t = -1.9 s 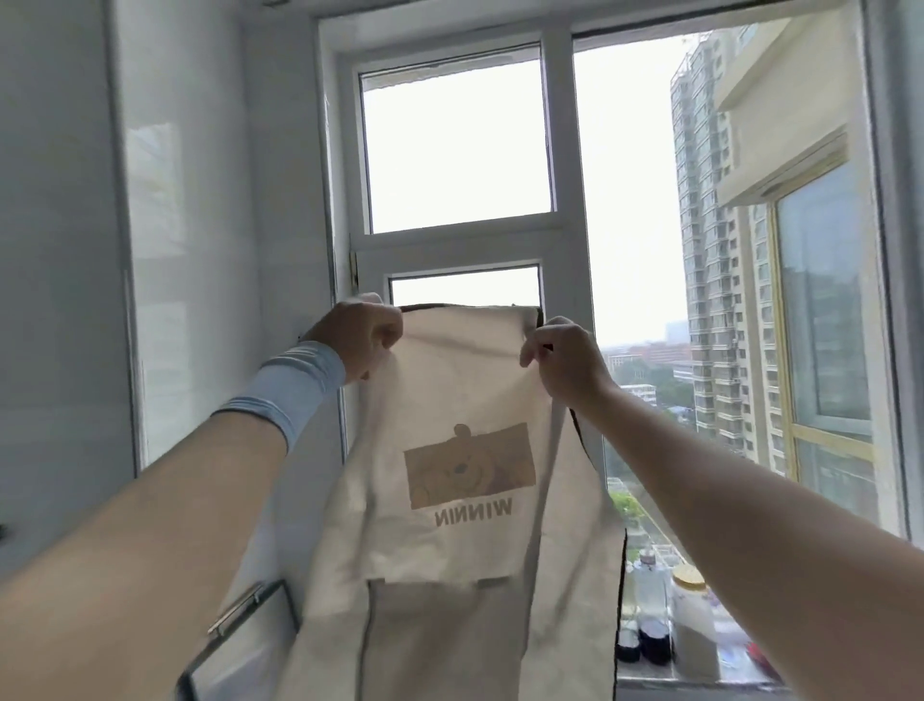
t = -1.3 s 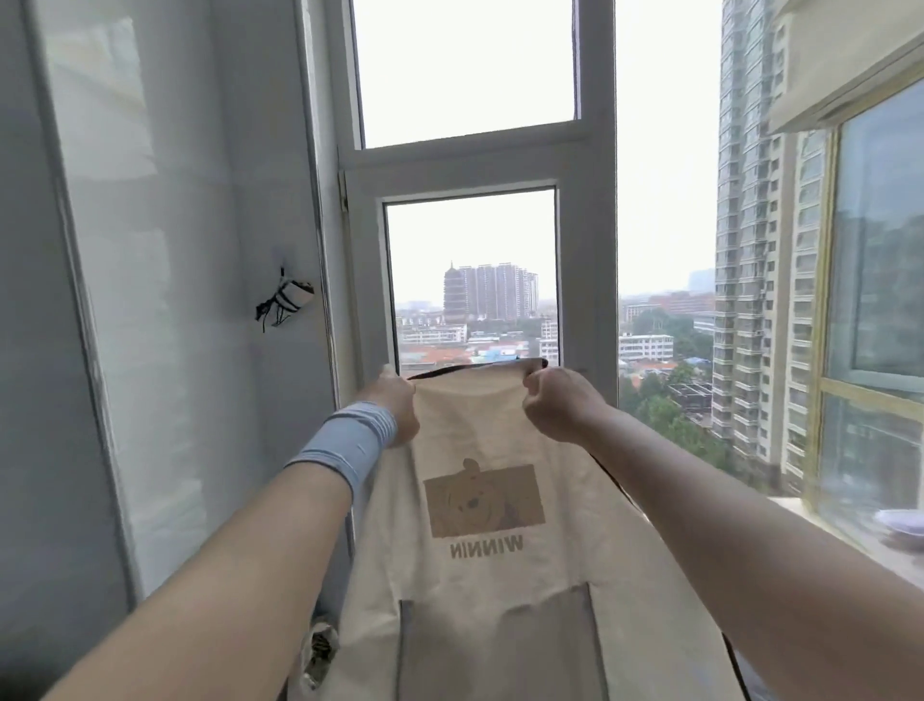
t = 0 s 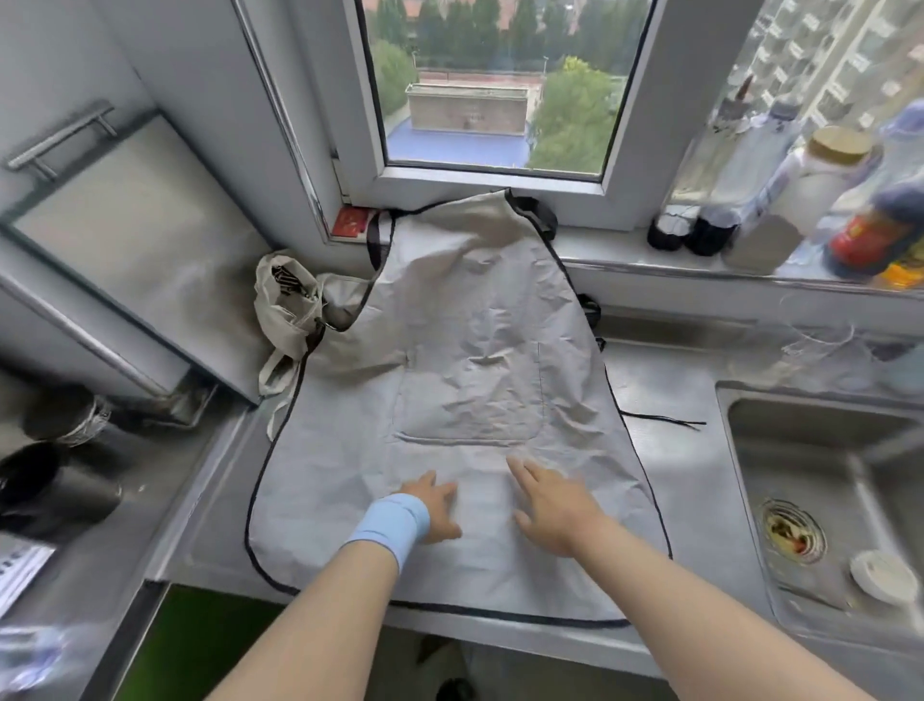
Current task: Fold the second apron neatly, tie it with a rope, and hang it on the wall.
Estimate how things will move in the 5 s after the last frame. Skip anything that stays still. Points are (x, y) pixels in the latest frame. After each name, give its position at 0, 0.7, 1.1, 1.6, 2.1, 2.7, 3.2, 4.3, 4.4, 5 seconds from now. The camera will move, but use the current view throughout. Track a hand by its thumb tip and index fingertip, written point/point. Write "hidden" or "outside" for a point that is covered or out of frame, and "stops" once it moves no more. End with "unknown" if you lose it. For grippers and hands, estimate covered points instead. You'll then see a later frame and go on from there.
beige apron with black straps: (462, 426) (502, 496) (504, 462) (509, 441) (530, 481) (529, 509) (528, 517) (546, 537) (542, 531) (534, 518)
left hand: (456, 529)/(453, 486) (462, 461)/(459, 431) (461, 352)/(467, 334) (479, 325)/(504, 288) (474, 397)/(475, 398) (454, 391)/(455, 363) (447, 419)/(460, 431) (555, 482)/(530, 520) (519, 463)/(503, 488) (439, 405)/(432, 407)
right hand: (517, 512)/(514, 456) (534, 479)/(529, 461) (527, 349)/(515, 344) (539, 342)/(517, 347) (544, 397)/(548, 400) (549, 401)/(539, 386) (571, 395)/(556, 396) (614, 435)/(599, 439) (598, 414)/(580, 412) (593, 384)/(584, 380)

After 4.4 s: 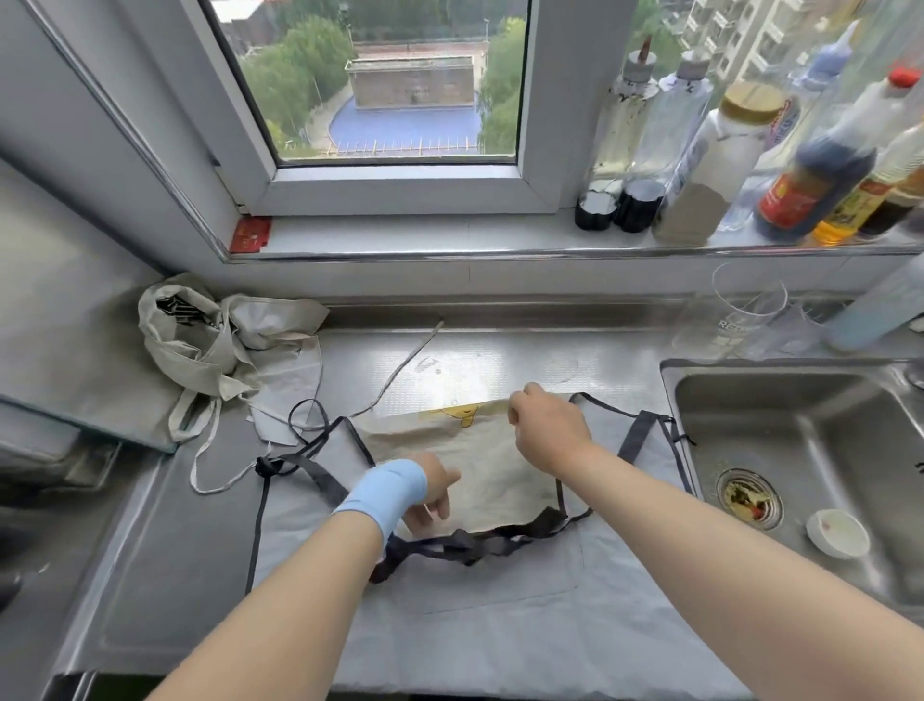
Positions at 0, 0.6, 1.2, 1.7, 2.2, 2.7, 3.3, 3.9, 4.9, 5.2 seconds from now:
beige apron with black straps: (484, 556) (479, 537) (444, 460) (440, 468) (457, 478) (456, 491) (420, 531) (504, 529) (498, 478) (492, 462)
left hand: (453, 486)/(440, 514) (370, 428)/(364, 429) (385, 367)/(389, 342) (384, 412)/(371, 390) (299, 499)/(309, 467) (237, 563)/(211, 559) (245, 558)/(270, 508) (444, 520)/(455, 498) (391, 398)/(397, 398) (362, 364)/(364, 363)
right hand: (534, 419)/(517, 418) (532, 382)/(524, 377) (487, 366)/(480, 341) (472, 413)/(466, 374) (405, 464)/(394, 428) (371, 571)/(363, 511) (340, 565)/(336, 539) (508, 509)/(513, 507) (464, 376)/(456, 358) (462, 354)/(461, 360)

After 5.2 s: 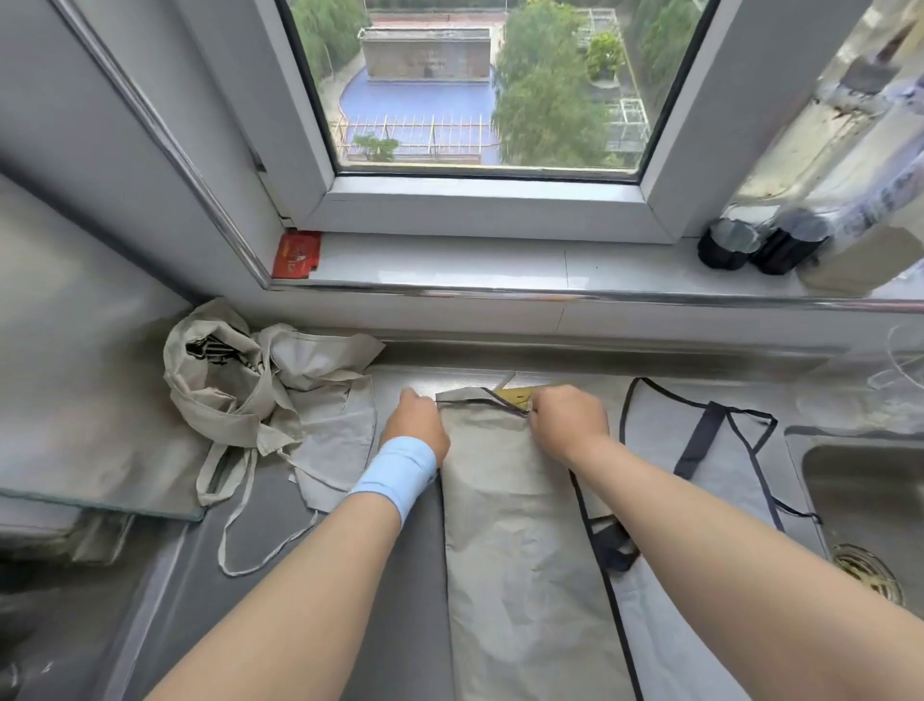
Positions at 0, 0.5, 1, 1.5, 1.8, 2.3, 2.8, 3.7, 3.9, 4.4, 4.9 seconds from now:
beige apron with black straps: (592, 556) (582, 543) (555, 543) (554, 550) (573, 588) (592, 620) (584, 611) outside (524, 668) (506, 638) (494, 602)
left hand: (429, 420)/(427, 415) (479, 448)/(469, 391) (451, 462)/(415, 388) (471, 499)/(446, 435) (464, 569)/(450, 542) outside/(483, 598) outside/(674, 638) (618, 609)/(612, 629) (458, 632)/(463, 617) (443, 558)/(449, 555) (463, 483)/(450, 491)
right hand: (545, 410)/(542, 415) (532, 410)/(520, 386) (477, 451)/(485, 410) (477, 514)/(484, 458) (507, 570)/(504, 515) outside/(519, 611) (747, 662)/(776, 597) (601, 698)/outside (535, 623)/(522, 607) (523, 520)/(507, 484) (440, 531)/(452, 539)

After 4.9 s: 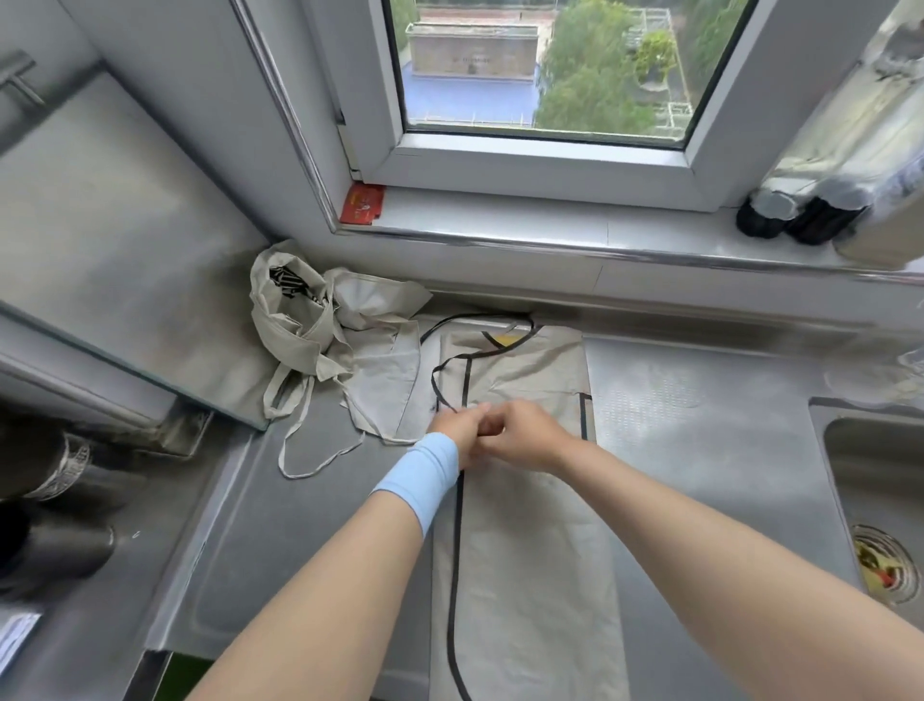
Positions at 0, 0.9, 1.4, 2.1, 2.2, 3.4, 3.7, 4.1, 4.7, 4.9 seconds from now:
beige apron with black straps: (520, 513) (528, 476) (517, 464) (505, 472) (503, 478) (538, 519) (544, 531) (549, 661) (526, 550) (521, 523)
left hand: (499, 411)/(486, 419) (525, 352)/(527, 323) (533, 329)/(529, 323) (470, 460)/(448, 407) (466, 461)/(453, 420) outside/(551, 655) outside/(543, 673) outside (439, 481)/(456, 455) (453, 466)/(466, 428)
right hand: (475, 449)/(486, 455) (570, 366)/(577, 333) (544, 348)/(560, 337) (511, 386)/(504, 345) (503, 399)/(498, 363) (578, 673)/(562, 618) outside/(565, 651) outside (585, 448)/(576, 446) (580, 434)/(561, 427)

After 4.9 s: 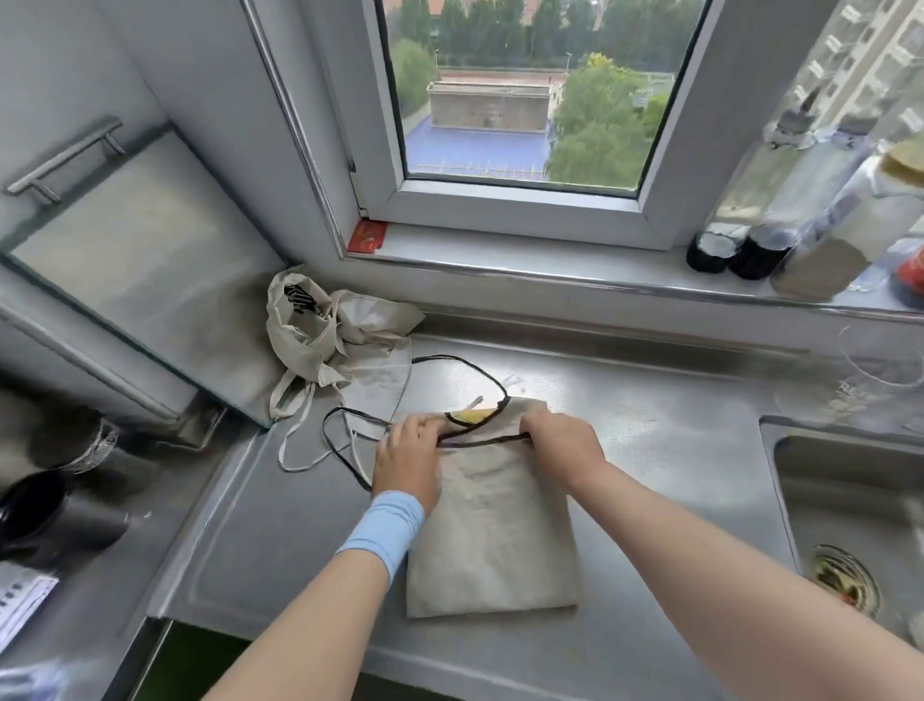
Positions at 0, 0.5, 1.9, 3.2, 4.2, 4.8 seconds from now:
beige apron with black straps: (488, 513) (487, 509) (478, 487) (467, 466) (472, 446) (472, 441)
left hand: (430, 459)/(443, 426) (458, 529)/(444, 485) (440, 510)/(432, 500) (429, 466)/(428, 435) (451, 486)/(447, 468) (446, 465)/(465, 450)
right hand: (544, 436)/(529, 431) (516, 520)/(517, 474) (527, 493)/(533, 486) (497, 459)/(496, 420) (503, 458)/(515, 458) (502, 451)/(484, 439)

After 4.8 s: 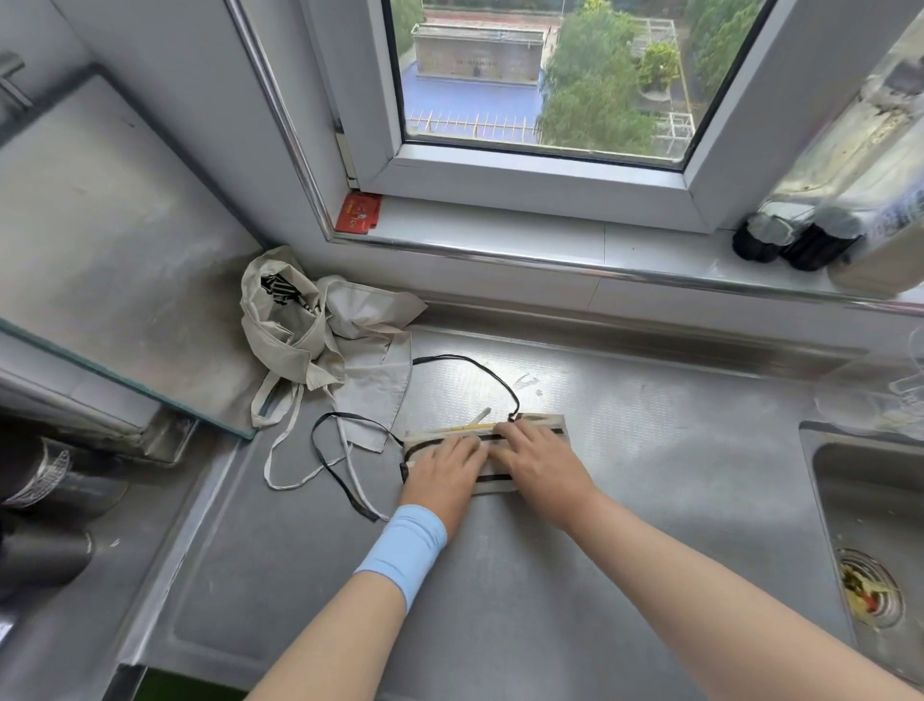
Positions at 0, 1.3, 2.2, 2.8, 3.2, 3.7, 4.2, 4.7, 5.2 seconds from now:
beige apron with black straps: (485, 455) (487, 442) (483, 463) (445, 473) (420, 504) (407, 492) (324, 430) (340, 419) (315, 368)
left hand: (458, 486)/(477, 466) (460, 478)/(469, 461) (463, 480)/(464, 475) (434, 521)/(453, 491) (433, 561)/(431, 465) (438, 536)/(459, 485) (368, 468)/(375, 426) (388, 451)/(377, 417) (355, 429)/(315, 347)
right hand: (519, 467)/(498, 452) (510, 446)/(492, 429) (513, 445)/(501, 419) (471, 443)/(451, 404) (467, 441)/(439, 439) (484, 493)/(406, 465) (518, 450)/(434, 480) (300, 399)/(365, 384) (383, 392)/(375, 414)

